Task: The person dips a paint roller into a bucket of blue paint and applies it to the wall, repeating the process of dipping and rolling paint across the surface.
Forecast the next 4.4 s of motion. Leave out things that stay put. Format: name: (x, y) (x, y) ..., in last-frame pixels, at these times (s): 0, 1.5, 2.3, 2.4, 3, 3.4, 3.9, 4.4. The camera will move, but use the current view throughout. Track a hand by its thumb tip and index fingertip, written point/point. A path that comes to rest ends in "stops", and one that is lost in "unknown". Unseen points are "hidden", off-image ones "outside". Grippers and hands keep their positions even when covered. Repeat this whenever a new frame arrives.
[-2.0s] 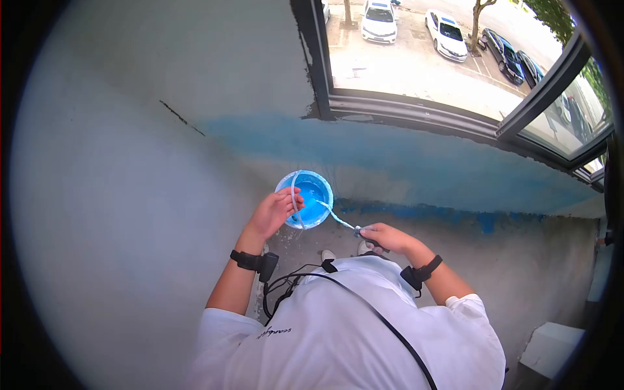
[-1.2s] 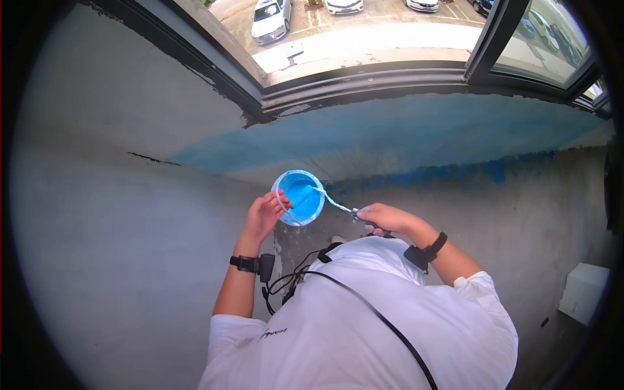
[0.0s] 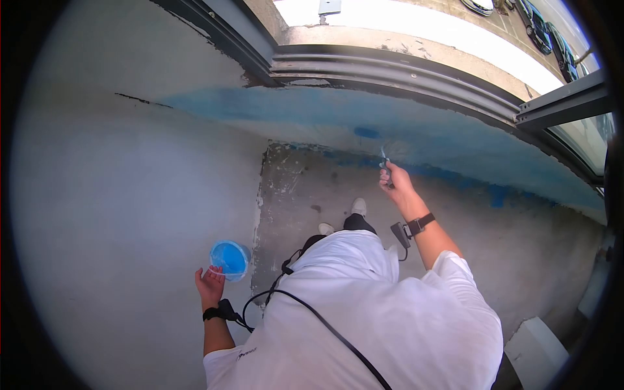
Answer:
small bucket of blue paint: (229, 260) (235, 251) (270, 208) (281, 205) (325, 196) (338, 179) (344, 174) (347, 179)
paint roller with dark handle: (382, 153) (380, 155) (374, 162) (368, 164) (367, 169) (364, 169) (356, 173) (358, 177)
left hand: (201, 268)/(211, 267) (200, 260)/(211, 260) (251, 210)/(260, 211) (263, 207)/(271, 208) (313, 200)/(318, 198) (330, 176)/(335, 178) (341, 168)/(344, 171) (348, 172)/(352, 175)
right hand: (387, 162)/(383, 165) (386, 166)/(386, 171) (389, 195)/(390, 187) (386, 192)/(388, 184) (386, 186)/(388, 178) (383, 177)/(383, 174) (366, 176)/(370, 176) (365, 180)/(369, 179)

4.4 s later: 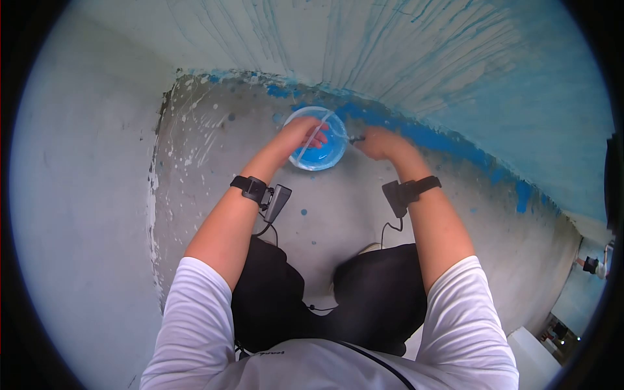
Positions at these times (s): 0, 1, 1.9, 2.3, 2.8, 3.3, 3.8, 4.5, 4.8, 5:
small bucket of blue paint: (315, 139) (317, 143) (314, 140) (302, 126) (298, 128) stops
paint roller with dark handle: (340, 137) (341, 144) (352, 134) (346, 135) (343, 127) (412, 22) (486, 35) (492, 31) (414, 68) (427, 53)
left hand: (318, 120)/(327, 130) (308, 114)/(318, 126) (303, 108)/(313, 122) (301, 105)/(309, 113) (288, 112)/(294, 110) stops
right hand: (358, 145)/(367, 145) (360, 153)/(367, 151) (383, 154)/(388, 160) (376, 156)/(384, 146) (377, 151)/(382, 142) (432, 101)/(441, 83) (462, 92)/(453, 87) (463, 85)/(449, 93) (405, 113)/(396, 119) (412, 101)/(398, 108)

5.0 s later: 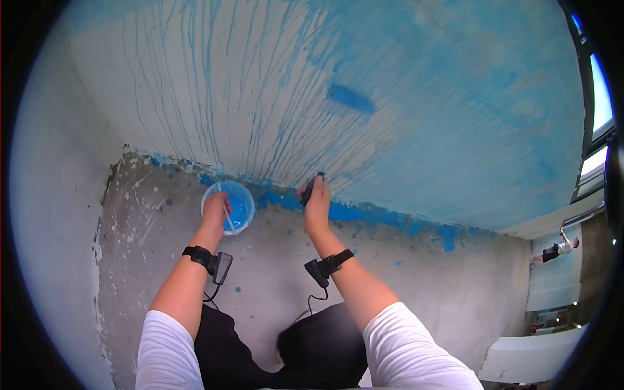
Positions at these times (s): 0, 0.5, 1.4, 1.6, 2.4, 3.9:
paint roller with dark handle: (327, 139) (328, 154) (353, 137) (344, 144) (376, 137) (368, 146)
right hand: (318, 177)/(308, 185) (318, 184)/(309, 191) (338, 173)/(329, 181) (327, 180)/(319, 187) (349, 171)/(337, 175) (334, 170)/(317, 175)

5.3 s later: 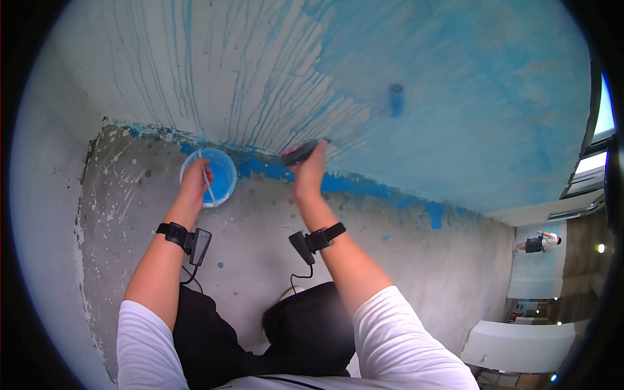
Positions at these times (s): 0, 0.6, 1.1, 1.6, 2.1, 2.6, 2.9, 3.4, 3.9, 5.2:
paint roller with dark handle: (361, 122) (349, 126) (344, 139) (338, 151) (342, 148) (354, 140) (373, 131) (362, 140) (377, 140) (375, 140)
right hand: (325, 142)/(305, 145) (323, 153)/(310, 157) (328, 168)/(330, 168) (332, 181)/(334, 187) (333, 172)/(328, 179) (339, 165)/(330, 172) (345, 154)/(334, 160) (342, 165)/(338, 169) (354, 160)/(342, 164) (345, 158)/(334, 160)

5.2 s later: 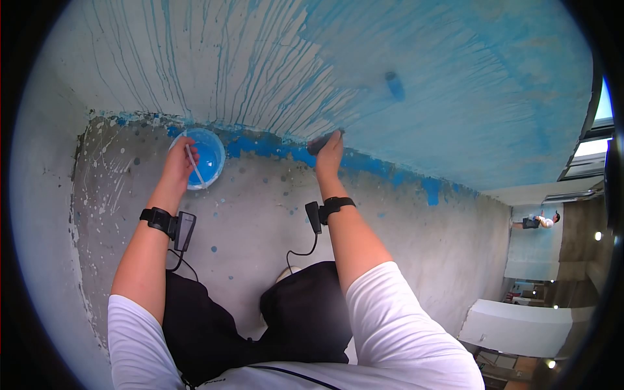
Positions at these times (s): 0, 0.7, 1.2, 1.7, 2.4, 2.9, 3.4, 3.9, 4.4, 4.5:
paint roller with dark handle: (368, 111) (377, 118) (391, 126) (345, 125) (346, 135) (342, 133) (351, 97) (327, 124) (242, 158) (241, 160)
left hand: (188, 139)/(193, 143) (189, 139)/(193, 143) (187, 138)/(192, 144) (188, 139)/(193, 143) (189, 139)/(193, 143) (188, 138)/(193, 143) (188, 139)/(193, 143) (189, 140)/(193, 144) (199, 146)/(202, 152) (202, 147)/(206, 153)
right hand: (336, 130)/(324, 133) (344, 128)/(328, 127) (362, 137)/(349, 139) (325, 147)/(329, 151) (331, 156)/(344, 158) (328, 157)/(339, 158) (327, 126)/(337, 126) (318, 153)/(326, 153) (273, 174)/(278, 167) (273, 178)/(277, 170)

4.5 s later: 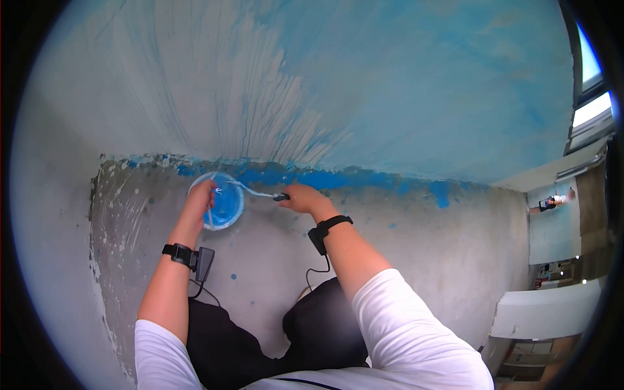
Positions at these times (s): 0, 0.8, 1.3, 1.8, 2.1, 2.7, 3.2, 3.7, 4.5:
paint roller with dark handle: (250, 191) (236, 202) (236, 207) (236, 198) (246, 197) (248, 206) (248, 207) (283, 166) (304, 124)
right hand: (281, 204)/(284, 196) (256, 210)/(265, 209) (248, 214)/(257, 221) (256, 207)/(260, 204) (267, 202)/(273, 204) (276, 206)/(277, 217) (274, 208)/(278, 215) (299, 189)/(310, 189) (305, 157)/(307, 162)

